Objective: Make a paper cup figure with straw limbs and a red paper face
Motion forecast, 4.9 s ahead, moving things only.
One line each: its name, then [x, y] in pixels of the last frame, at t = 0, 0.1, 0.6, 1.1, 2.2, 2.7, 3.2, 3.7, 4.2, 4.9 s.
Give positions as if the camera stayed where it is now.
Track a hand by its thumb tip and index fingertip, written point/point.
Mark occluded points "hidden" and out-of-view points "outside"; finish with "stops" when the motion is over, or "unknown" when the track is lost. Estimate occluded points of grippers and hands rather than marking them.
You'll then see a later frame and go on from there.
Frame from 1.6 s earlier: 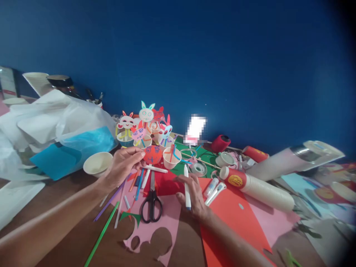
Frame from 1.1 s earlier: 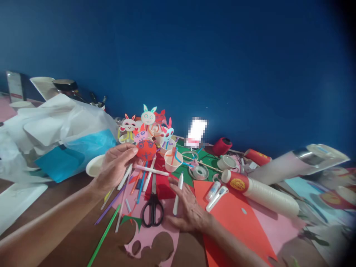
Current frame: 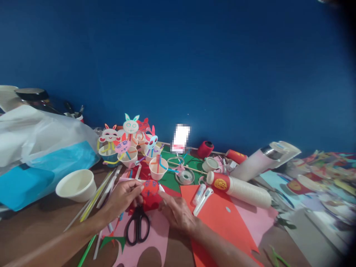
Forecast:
red paper face: [151, 188] [150, 190] [154, 194] [151, 204] stops
white marker with blue tip: [162, 191] [160, 195] [170, 190] [159, 198] [152, 202] [152, 202] [154, 199] [155, 196] [155, 198] [155, 203]
blue marker cap: hidden hidden hidden hidden hidden hidden [138, 186] [142, 188] [145, 193] [148, 199]
left hand: [145, 185]/[144, 192] [146, 186]/[144, 193] [149, 191]/[150, 191] [132, 180]/[136, 179] [119, 207]/[119, 207] [116, 209]/[118, 209] [137, 184]/[137, 183] [140, 186]/[139, 186] [144, 192]/[144, 191] [146, 198]/[144, 198]
right hand: [164, 209]/[159, 193] [165, 207]/[162, 189] [170, 198]/[167, 189] [164, 205]/[159, 196] [160, 209]/[154, 201] [160, 208]/[155, 201] [161, 207]/[155, 198] [162, 203]/[157, 196] [160, 205]/[157, 198] [160, 207]/[155, 206]

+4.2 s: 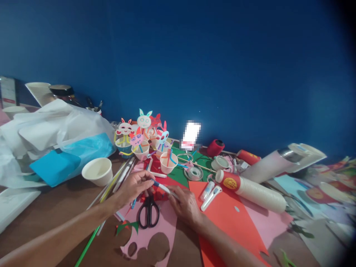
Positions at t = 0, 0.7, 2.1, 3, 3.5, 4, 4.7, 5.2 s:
white marker with blue tip: [165, 189] [165, 194] [185, 185] stops
blue marker cap: [156, 183] [158, 189] [173, 178] stops
left hand: [156, 182]/[155, 181] [157, 188]/[155, 188] [141, 176]/[145, 174] [139, 182]/[145, 173] [141, 181]/[142, 175] [140, 180]/[140, 177] [138, 180]/[137, 183] [137, 179]/[136, 182]
right hand: [170, 196]/[167, 189] [169, 197]/[164, 196] [173, 189]/[171, 187] [166, 197]/[165, 188] [170, 196]/[167, 192] stops

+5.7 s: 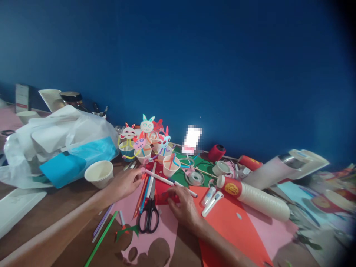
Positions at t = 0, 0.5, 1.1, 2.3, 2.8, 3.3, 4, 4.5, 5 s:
small red paper ear: hidden [156, 183] [162, 192] [163, 193] [164, 193] [158, 186] [166, 187] [166, 193] [165, 192]
left hand: [141, 180]/[143, 181] [159, 186]/[155, 192] [161, 188]/[156, 195] [161, 190]/[157, 195] [162, 191]/[159, 196] [160, 190]/[157, 195] [164, 194]/[163, 199] [165, 198]/[162, 204] [165, 198]/[161, 204]
right hand: [172, 198]/[167, 194] [171, 196]/[168, 194] [167, 196]/[165, 198] [166, 197]/[166, 198] [168, 194]/[167, 197] [176, 185]/[170, 192] [169, 192]/[170, 197] [170, 196]/[170, 197] [168, 195]/[168, 197]

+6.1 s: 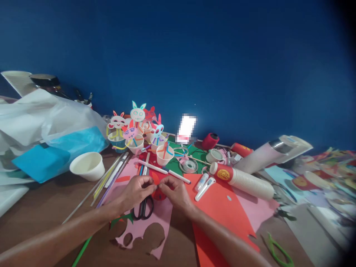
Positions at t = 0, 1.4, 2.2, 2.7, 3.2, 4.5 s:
small red paper ear: [156, 182] [146, 170] [147, 172] [154, 186] [155, 192] hidden
small red paper ear: hidden [146, 181] [145, 182] [123, 179] stops
white glue stick: [201, 182] [201, 182] [200, 186] [171, 178] [162, 188] [157, 189]
left hand: [157, 185]/[152, 191] [149, 173]/[148, 178] [150, 174]/[149, 178] [156, 191]/[154, 194] [155, 199]/[153, 203] [150, 178]/[150, 183]
right hand: [160, 185]/[160, 188] [165, 182]/[162, 183] [201, 177]/[201, 172] [174, 181]/[173, 169] [161, 193]/[163, 193] [157, 190]/[160, 200]

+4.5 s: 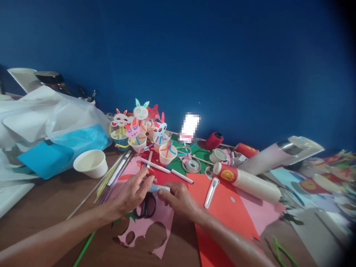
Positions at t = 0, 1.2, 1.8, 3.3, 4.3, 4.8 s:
small red paper ear: hidden [147, 164] [154, 175] stops
white glue stick: [160, 189] [164, 170] [159, 174] [154, 172] [153, 171] [154, 174]
left hand: [152, 177]/[152, 182] [149, 168]/[151, 169] [157, 179]/[157, 184] [158, 176]/[158, 183] stops
right hand: [160, 190]/[162, 200] [170, 177]/[166, 171] [161, 184]/[163, 179] [160, 182]/[161, 187] [164, 179]/[159, 197] [166, 178]/[160, 196]

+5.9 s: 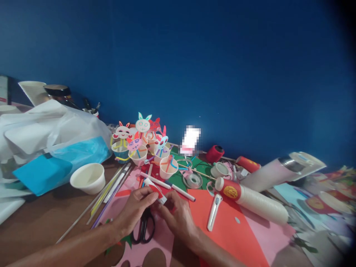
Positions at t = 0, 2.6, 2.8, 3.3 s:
right hand: [159, 205]/[163, 205] [166, 201]/[165, 210] [170, 197]/[166, 214] [164, 203]/[164, 201]

